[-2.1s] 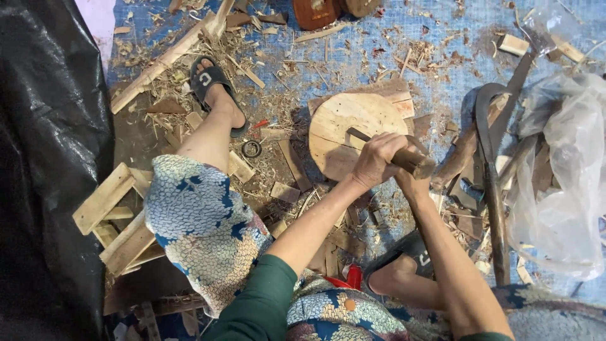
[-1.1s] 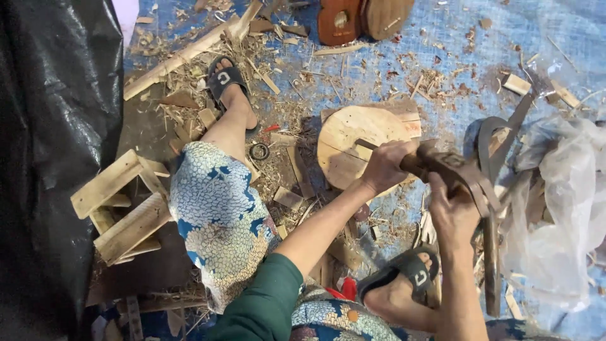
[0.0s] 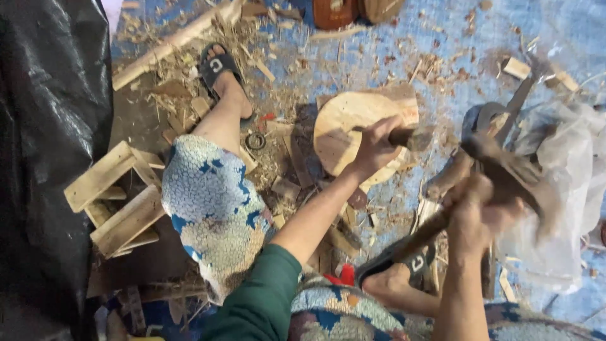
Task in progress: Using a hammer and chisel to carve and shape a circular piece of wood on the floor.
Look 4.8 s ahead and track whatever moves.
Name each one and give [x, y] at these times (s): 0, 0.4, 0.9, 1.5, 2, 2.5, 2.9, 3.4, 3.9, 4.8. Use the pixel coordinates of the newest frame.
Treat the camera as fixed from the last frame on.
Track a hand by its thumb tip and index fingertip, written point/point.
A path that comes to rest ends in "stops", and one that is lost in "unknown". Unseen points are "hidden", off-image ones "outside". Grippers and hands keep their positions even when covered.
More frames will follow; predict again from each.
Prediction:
claw hammer with wooden handle: [469, 197] [462, 190] [473, 253] [484, 272] [459, 258] [454, 214] [426, 211] [421, 212] [408, 210] [417, 206]
chisel with wooden handle: [388, 135] [389, 138] [382, 159] [377, 145] [349, 119] [302, 100] [299, 132] [299, 141] [331, 147] [336, 107]
left hand: [408, 139]/[399, 140] [407, 139]/[402, 139] [407, 157]/[398, 161] [397, 139]/[384, 146] [375, 113]/[362, 119] [321, 90]/[317, 101] [314, 131]/[307, 130] [312, 136]/[308, 124] [338, 148]/[350, 126] [368, 100]/[349, 94]
right hand: [464, 175]/[466, 173] [456, 167]/[465, 167] [600, 228]/[556, 225] [576, 263]/[571, 246] [548, 229]/[537, 229] [464, 161]/[468, 165] [430, 156]/[439, 162] [424, 160]/[430, 167] [406, 161]/[409, 168] [426, 153]/[424, 164]

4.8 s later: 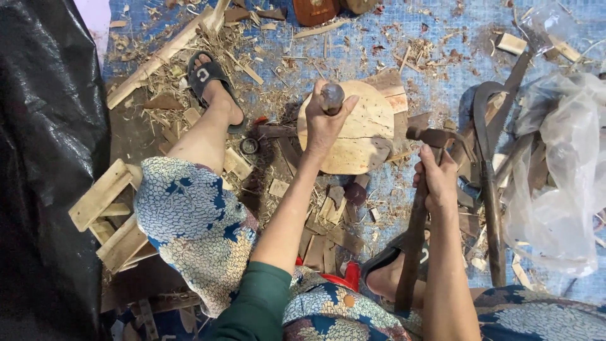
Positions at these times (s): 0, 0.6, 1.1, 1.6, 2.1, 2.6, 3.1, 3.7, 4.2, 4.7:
claw hammer with wooden handle: [420, 201] [418, 201] [418, 202] [417, 203] [439, 176] [453, 119] [463, 124] [462, 120] [466, 124] [473, 136]
chisel with wooden handle: [328, 106] [313, 102] [335, 89] [345, 89] [381, 94] [376, 92] [375, 92] [379, 88] [373, 87] [376, 98]
left hand: [360, 97]/[340, 92] [341, 80]/[330, 88] [363, 74]/[348, 79] [372, 80]/[361, 81] [410, 91]/[402, 86] [401, 93]/[397, 81] [399, 94]/[399, 81] [399, 95]/[401, 78] [393, 92]/[397, 77] [399, 80]/[397, 71]
right hand: [426, 145]/[425, 156] [421, 146]/[422, 157] [418, 149]/[421, 159] [417, 149]/[420, 160] [444, 128]/[438, 134] [434, 84]/[433, 72] [445, 76]/[447, 79] [442, 79]/[444, 74] [440, 77]/[447, 83] [413, 114]/[417, 114]

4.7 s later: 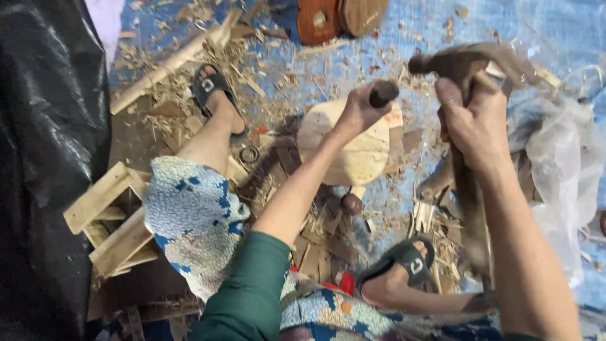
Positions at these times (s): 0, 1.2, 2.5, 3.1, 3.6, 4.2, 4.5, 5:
claw hammer with wooden handle: [464, 137] [401, 209] [453, 130] [460, 119] [456, 135] [449, 127] [435, 152] [397, 204]
chisel with wooden handle: [372, 101] [379, 65] [366, 100] [363, 100] [365, 100] [361, 101] [364, 100] [367, 75]
left hand: [394, 85]/[392, 77] [395, 59]/[393, 49] [385, 102]/[383, 80] [381, 108]/[386, 79] [379, 104]/[383, 83] [377, 105]/[378, 80] [384, 100]/[383, 82] [383, 66]/[380, 57]
right hand: [408, 117]/[411, 117] [379, 150]/[381, 154] [425, 83]/[432, 87] [443, 79]/[449, 84] [430, 83]/[433, 90] [417, 91]/[425, 102] [417, 91]/[417, 96] [385, 146]/[385, 154]

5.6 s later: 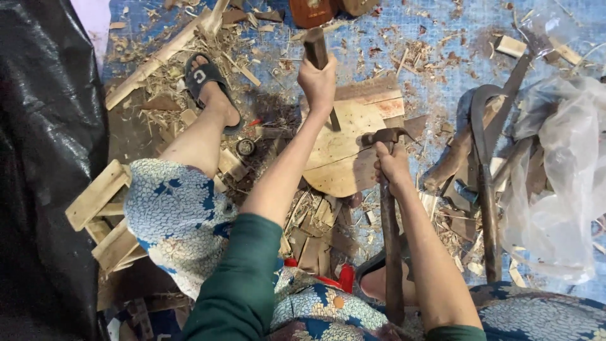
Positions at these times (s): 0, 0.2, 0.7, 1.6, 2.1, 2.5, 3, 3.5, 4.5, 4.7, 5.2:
claw hammer with wooden handle: [389, 204] [388, 205] [386, 201] [440, 209] [396, 236] [401, 243] [388, 241] [395, 233] [392, 219] [397, 217] [404, 213]
chisel with wooden handle: [322, 76] [304, 88] [347, 145] [357, 173] [353, 166] [359, 169] [361, 170] [370, 170] [360, 172] [351, 156] [352, 151]
round pale wooden disc: [343, 148] [340, 149] [339, 147] [306, 160] stops
left hand: [332, 59]/[328, 61] [320, 68]/[316, 71] [378, 142]/[369, 135] [391, 173]/[377, 175] [380, 165]/[371, 169] [392, 168]/[378, 171] [395, 169]/[387, 169] [394, 174]/[395, 173] [385, 171]/[375, 174] [375, 150]/[364, 157] [371, 140]/[365, 147]
right hand: [380, 145]/[382, 153] [381, 145]/[382, 153] [381, 140]/[381, 151] [480, 165]/[465, 174] [409, 214]/[399, 218] [407, 226]/[395, 234] [392, 205]/[377, 232] [419, 201]/[398, 223] [425, 193]/[415, 193] [421, 196]/[411, 192] [407, 188]/[403, 188]

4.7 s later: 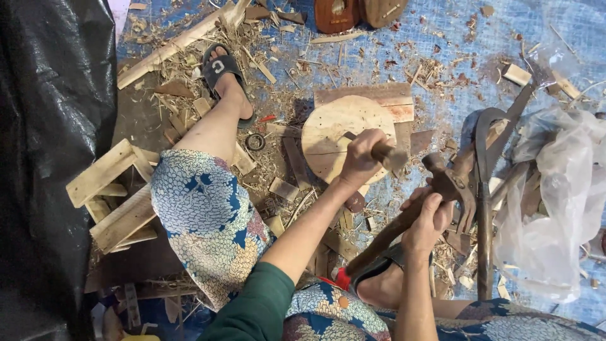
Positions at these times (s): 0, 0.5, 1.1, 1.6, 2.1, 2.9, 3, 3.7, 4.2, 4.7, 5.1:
claw hammer with wooden handle: [415, 210] [429, 204] [437, 203] [426, 198] [386, 204] [385, 208] [385, 208] [399, 191] [397, 198] [406, 204] [406, 199]
chisel with wooden handle: [373, 149] [376, 143] [382, 140] [376, 135] [384, 156] [361, 167] [362, 166] [292, 155] [300, 148] [300, 127] [377, 142]
left hand: [398, 144]/[386, 150] [397, 134]/[390, 140] [403, 134]/[397, 137] [397, 131]/[391, 134] [397, 169]/[399, 156] [380, 170]/[374, 172] [384, 165]/[377, 169] [299, 132]/[294, 138] [314, 129]/[299, 132] [315, 107]/[310, 108] [395, 129]/[396, 134]
right hand: [442, 192]/[431, 187] [436, 180]/[430, 180] [454, 170]/[443, 190] [452, 171]/[442, 177] [396, 155]/[393, 164] [392, 150]/[389, 163] [389, 151]/[388, 164] [424, 147]/[420, 155] [425, 158]/[420, 159] [434, 163]/[425, 170] [430, 155]/[424, 168]

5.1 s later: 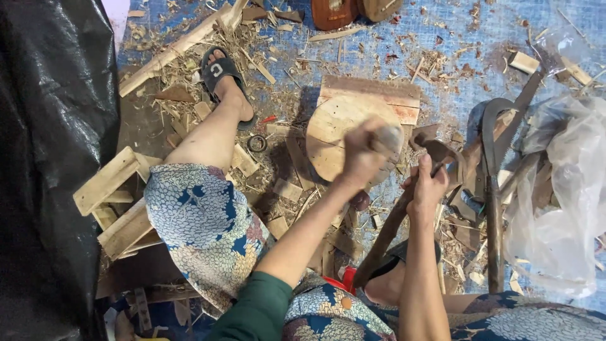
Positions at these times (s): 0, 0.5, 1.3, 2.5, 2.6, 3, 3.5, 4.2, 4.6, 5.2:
claw hammer with wooden handle: [408, 199] [428, 205] [441, 208] [462, 195] [461, 194] [448, 189] [422, 199] [399, 206] [401, 203] [453, 170]
chisel with wooden handle: [374, 142] [398, 153] [391, 139] [374, 135] [380, 129] [375, 132] [385, 135] [398, 164] [382, 140] [359, 129]
round pale wooden disc: [353, 140] [353, 140] [353, 140] [353, 140] [353, 140] [353, 140] [353, 140] [354, 137] [351, 144] [348, 155]
left hand: [392, 128]/[393, 134] [427, 157]/[421, 155] [417, 135]/[410, 137] [396, 132]/[396, 130] [399, 133]/[398, 128] [396, 129]/[398, 124] [401, 136]/[403, 123] [413, 173]/[416, 159] [402, 149]/[404, 136] [383, 128]/[378, 123]
right hand: [430, 154]/[425, 167] [462, 163]/[452, 174] [476, 166]/[466, 169] [458, 151]/[452, 163] [461, 160]/[447, 177] [427, 147]/[430, 152] [429, 148]/[424, 159] [395, 164]/[392, 174] [402, 156]/[401, 165] [427, 121]/[431, 135]

